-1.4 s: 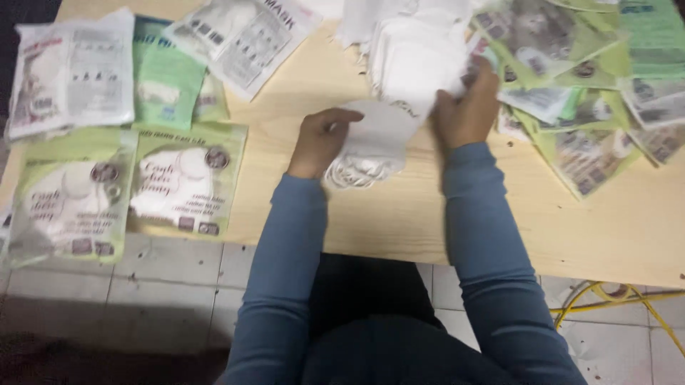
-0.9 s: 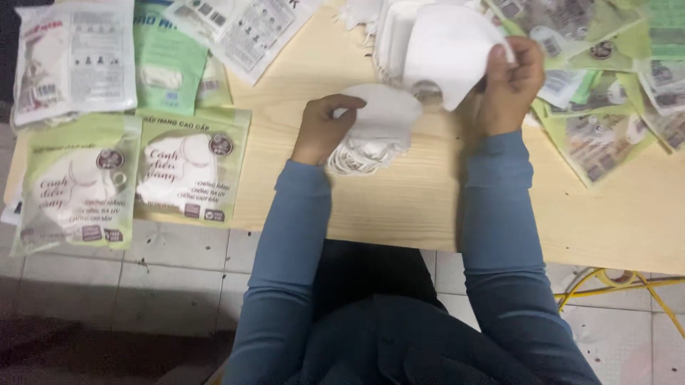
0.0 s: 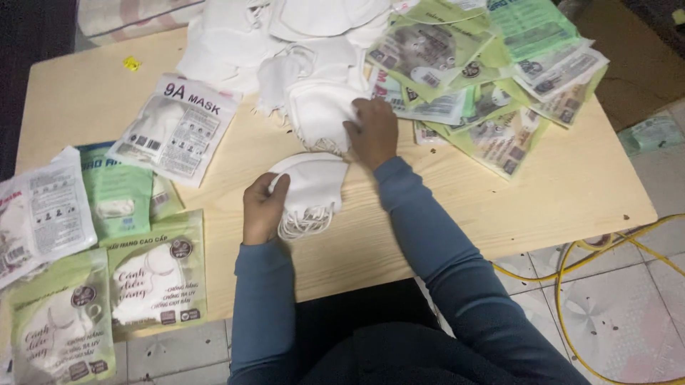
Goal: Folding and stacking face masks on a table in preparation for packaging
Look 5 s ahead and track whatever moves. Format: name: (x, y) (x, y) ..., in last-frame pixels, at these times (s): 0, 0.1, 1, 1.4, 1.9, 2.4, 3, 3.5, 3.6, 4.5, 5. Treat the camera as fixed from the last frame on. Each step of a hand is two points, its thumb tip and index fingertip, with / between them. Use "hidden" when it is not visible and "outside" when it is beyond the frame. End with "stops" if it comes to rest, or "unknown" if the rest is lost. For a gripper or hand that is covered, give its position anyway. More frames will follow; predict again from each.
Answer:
white face mask: (325, 111) (325, 112) (308, 177) (312, 179) (298, 175) (300, 174) hidden hidden hidden hidden hidden
white face mask: hidden hidden (335, 109) (335, 109) (327, 110) (341, 107) (306, 168) (295, 164) (296, 163) (279, 168) hidden
white face mask: hidden hidden hidden hidden hidden hidden (324, 103) (324, 103) (324, 103) (327, 145) (302, 164)
left hand: (284, 177)/(286, 178) (283, 178)/(283, 180) (264, 172)/(272, 163) (278, 174)/(281, 162) (255, 172)/(261, 163) (259, 161)/(265, 154) (259, 159)/(269, 148) (250, 161)/(257, 152) (249, 161)/(256, 153) (257, 161)/(265, 150) (257, 159)/(270, 152)
right hand: (346, 122)/(354, 102) (347, 119)/(352, 110) (329, 163)/(326, 158) (328, 161)/(326, 156) (346, 123)/(354, 91) (374, 90)/(377, 89) (329, 141)/(331, 136) (344, 118)/(351, 104) (348, 122)/(356, 94) (345, 117)/(350, 108) (326, 134)/(331, 128)

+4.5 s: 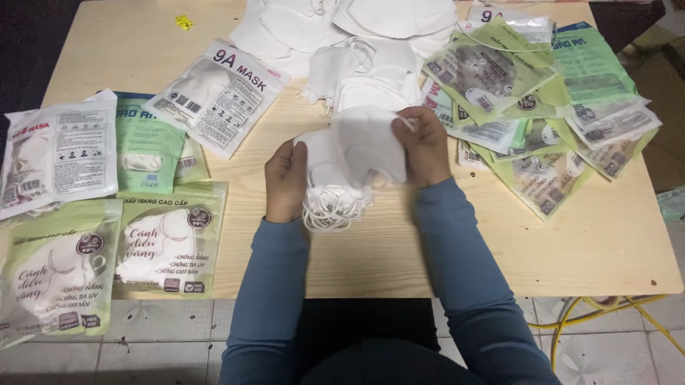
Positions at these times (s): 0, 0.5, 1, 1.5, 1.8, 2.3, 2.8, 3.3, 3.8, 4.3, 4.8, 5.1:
white face mask: (369, 144) (340, 158) (338, 151) (339, 158) (331, 149) (340, 160) hidden hidden hidden hidden hidden hidden
white face mask: hidden hidden hidden (368, 98) (368, 98) (371, 110) (354, 154) (346, 167) (344, 169) hidden hidden hidden
white face mask: hidden hidden hidden hidden hidden hidden (368, 98) (368, 104) (381, 103) (348, 151) (342, 155) (330, 158)
white face mask: hidden hidden hidden hidden hidden hidden hidden hidden hidden (364, 98) (364, 98) (375, 125)
left hand: (301, 145)/(311, 136) (300, 143)/(313, 139) (294, 145)/(304, 141) (300, 140)/(311, 137) (292, 141)/(297, 131) (312, 152)/(303, 124) (315, 146)/(322, 141) (312, 147)/(319, 142) (316, 154)/(319, 147) (300, 145)/(312, 142) stops
right hand: (395, 121)/(403, 113) (372, 133)/(378, 129) (383, 126)/(386, 122) (374, 131)/(377, 127) (391, 120)/(399, 110) (409, 112)/(411, 111) (378, 129)/(384, 123) (386, 125)/(403, 107) (420, 100)/(426, 97) (379, 129)/(384, 122) (370, 132)/(373, 125) (402, 114)/(410, 109)

